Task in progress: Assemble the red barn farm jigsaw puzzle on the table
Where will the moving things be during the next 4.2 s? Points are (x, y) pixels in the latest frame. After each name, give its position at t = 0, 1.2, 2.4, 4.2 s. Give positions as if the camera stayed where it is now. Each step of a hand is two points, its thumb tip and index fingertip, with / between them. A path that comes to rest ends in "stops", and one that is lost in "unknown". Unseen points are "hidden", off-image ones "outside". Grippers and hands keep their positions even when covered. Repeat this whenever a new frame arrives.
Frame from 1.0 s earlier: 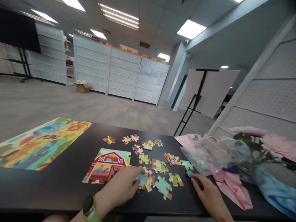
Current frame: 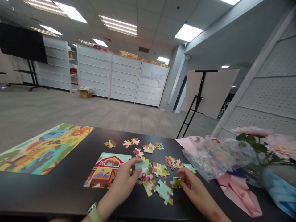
teal and green tractor puzzle section: (142, 170) (149, 188) (182, 185) (182, 185)
lime green and pink puzzle piece: (176, 183) (195, 181) stops
plain teal puzzle piece: (163, 191) hidden (162, 192) (160, 184)
left hand: (143, 168)/(143, 162) (151, 187)/(150, 171) (159, 197)/(168, 185) (105, 205)/(114, 182)
right hand: (181, 185)/(177, 176) (152, 181)/(152, 173) (177, 207)/(171, 193) (133, 198)/(125, 195)

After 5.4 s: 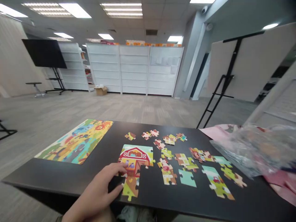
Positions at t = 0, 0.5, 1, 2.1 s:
teal and green puzzle piece: (222, 162) (222, 162) (222, 162) (231, 170)
green and brown path puzzle piece: (131, 187) (141, 184) stops
left hand: (119, 185)/(126, 177) (128, 186)/(131, 178) (148, 178)/(151, 171) (172, 185)/(176, 167)

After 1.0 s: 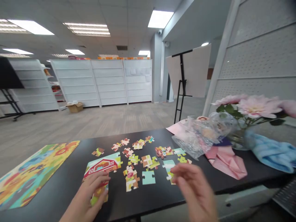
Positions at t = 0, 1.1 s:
teal and green puzzle piece: (179, 152) (185, 156)
left hand: (108, 189)/(112, 180) (135, 187)/(138, 169)
right hand: (171, 180)/(166, 171) (195, 168)/(185, 160)

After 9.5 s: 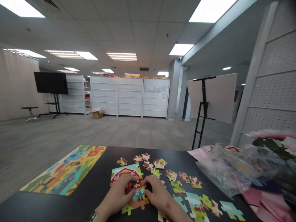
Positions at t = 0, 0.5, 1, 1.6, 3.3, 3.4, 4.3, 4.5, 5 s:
white chicken puzzle piece: (160, 163) (160, 163) (160, 163) (160, 163) hidden hidden (150, 175) (138, 193) (116, 208)
left hand: (133, 190)/(137, 183) (139, 187)/(137, 184) (137, 181)/(135, 176) (138, 190)/(137, 189) unknown
right hand: (148, 190)/(142, 187) (145, 187)/(141, 186) (141, 191)/(142, 186) (157, 177)/(155, 179) (171, 166)/(164, 160) (167, 169)/(161, 163) (147, 171)/(151, 172) (135, 188)/(142, 189) (142, 179)/(141, 183)

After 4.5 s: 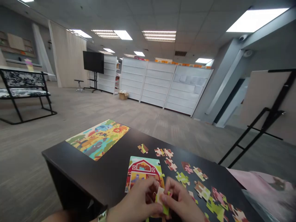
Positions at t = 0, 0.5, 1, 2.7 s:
white chicken puzzle piece: (162, 199) (136, 201) (134, 197) (129, 180)
left hand: (163, 211)/(159, 195) (135, 193)/(142, 193) (134, 201)/(139, 197) (126, 177)/(132, 164)
right hand: (162, 193)/(167, 196) (168, 183)/(164, 185) (170, 183)/(167, 187) outside

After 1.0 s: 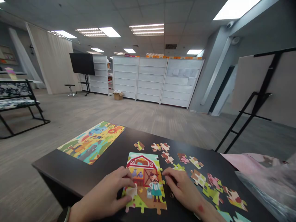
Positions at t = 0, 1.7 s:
white chicken puzzle piece: (131, 195) (128, 178)
left hand: (130, 198)/(135, 194) (124, 176)/(129, 163)
right hand: (165, 176)/(163, 180) outside

